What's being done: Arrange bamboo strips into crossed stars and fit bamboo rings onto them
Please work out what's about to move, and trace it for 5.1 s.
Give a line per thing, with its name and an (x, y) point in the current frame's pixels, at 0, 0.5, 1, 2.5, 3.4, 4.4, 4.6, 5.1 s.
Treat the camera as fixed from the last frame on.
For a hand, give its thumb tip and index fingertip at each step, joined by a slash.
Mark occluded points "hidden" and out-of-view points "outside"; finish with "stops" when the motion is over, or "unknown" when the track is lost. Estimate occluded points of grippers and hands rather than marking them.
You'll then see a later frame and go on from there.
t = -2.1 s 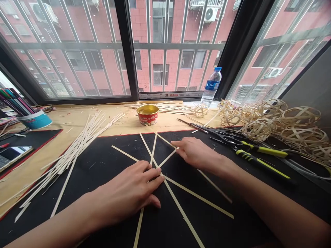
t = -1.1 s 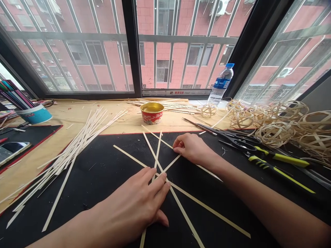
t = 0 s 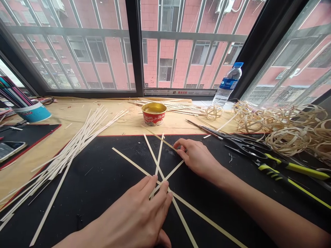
flat bamboo strip: (187, 158) (178, 156) (178, 159) (183, 167) (183, 167) (183, 166) (184, 166) (184, 163)
left hand: (178, 242)/(172, 196) (173, 236)/(174, 198) (174, 240)/(173, 198) (173, 236)/(174, 198) (173, 238)/(173, 200) (170, 236)/(174, 200) (167, 233)/(175, 199) (173, 234)/(175, 197)
right hand: (179, 150)/(174, 149) (176, 153)/(173, 155) (174, 155)/(170, 157) (173, 159)/(168, 156) (170, 157)/(162, 155) (170, 155)/(162, 157) (172, 154)/(162, 153) (170, 152)/(165, 156)

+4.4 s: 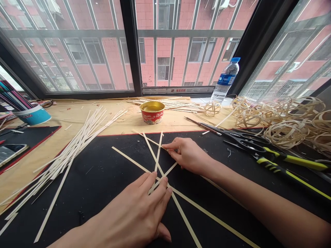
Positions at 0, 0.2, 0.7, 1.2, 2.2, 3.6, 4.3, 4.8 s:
flat bamboo strip: (182, 163) (183, 162) (183, 160) (169, 161) (162, 162) (166, 165) stops
left hand: (170, 229)/(173, 194) (167, 227)/(174, 194) (172, 227)/(174, 192) (174, 232)/(171, 192) (174, 233)/(172, 193) (173, 238)/(173, 193) (141, 166)/(144, 166) (102, 160)/(114, 158)
right hand: (169, 152)/(161, 154) (171, 151)/(161, 151) (169, 149)/(164, 153) (164, 161)/(159, 165) (163, 162)/(157, 164) (169, 176)/(152, 166) (169, 194)/(149, 173) (169, 192)/(148, 155)

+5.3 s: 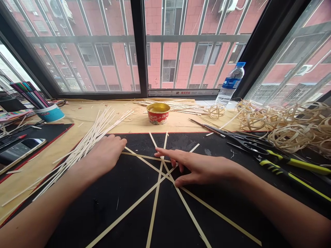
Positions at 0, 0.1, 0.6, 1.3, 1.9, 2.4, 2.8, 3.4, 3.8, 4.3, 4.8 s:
left hand: (113, 150)/(120, 154) (112, 149)/(119, 154) (106, 157)/(114, 157) (127, 146)/(126, 144) (130, 143)/(124, 147) (129, 148)/(125, 148) (127, 149)/(121, 151) (127, 148)/(123, 149) (129, 141)/(125, 137) (128, 135)/(122, 124) (126, 139)/(124, 132)
right hand: (175, 186)/(155, 149) (175, 187)/(155, 149) (175, 186)/(153, 152) (173, 189)/(156, 174) (172, 189)/(155, 174) (173, 189)/(155, 174) (173, 190)/(155, 173) (173, 190)/(153, 160) (170, 190)/(153, 164) (172, 189)/(153, 160) (173, 189)/(154, 159)

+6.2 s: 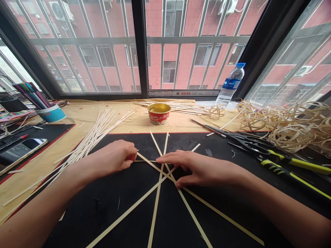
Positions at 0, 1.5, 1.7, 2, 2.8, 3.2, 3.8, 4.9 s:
flat bamboo strip: (171, 162) (171, 164) (171, 164) (171, 164) (174, 166) (176, 166) (176, 167) (178, 164)
left hand: (129, 161)/(129, 166) (159, 202)/(153, 174) (158, 202)/(152, 174) (157, 200)/(151, 173) (157, 198)/(152, 173) (158, 198)/(152, 172) (154, 168)/(151, 164) (149, 144)/(150, 137)
right hand: (175, 188)/(154, 163) (175, 188)/(170, 165) (175, 187)/(172, 166) (176, 187)/(174, 167) (175, 186)/(174, 168) (176, 186)/(174, 169) (182, 168)/(183, 166) (169, 195)/(159, 171)

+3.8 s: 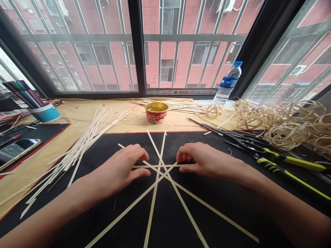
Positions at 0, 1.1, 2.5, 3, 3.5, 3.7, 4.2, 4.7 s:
flat bamboo strip: (174, 186) (174, 186) (168, 182) (168, 181) (169, 181) (169, 181) (171, 182) (172, 183)
flat bamboo strip: (156, 185) (156, 185) (154, 179) (155, 178) (155, 178) (155, 178) (156, 179) (158, 181)
left hand: (151, 168)/(147, 164) (146, 144)/(146, 136) (174, 127)/(171, 125) (170, 124)/(167, 120) (169, 121)/(165, 116) (167, 125)/(163, 121) (163, 127)/(158, 120) (165, 136)/(163, 119)
right hand: (179, 168)/(180, 165) (165, 195)/(156, 171) (167, 193)/(157, 173) (167, 193)/(159, 174) (167, 192)/(158, 173) (167, 193)/(160, 176) (168, 192)/(162, 178) (168, 193)/(162, 180)

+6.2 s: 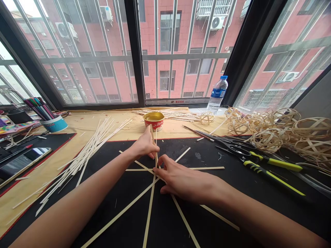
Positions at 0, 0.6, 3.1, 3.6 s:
left hand: (161, 151)/(156, 129) (165, 153)/(159, 131) (80, 142)/(80, 128) (153, 197)/(161, 164)
right hand: (161, 192)/(154, 176) (162, 192)/(153, 176) (166, 187)/(153, 175) (167, 188)/(157, 177)

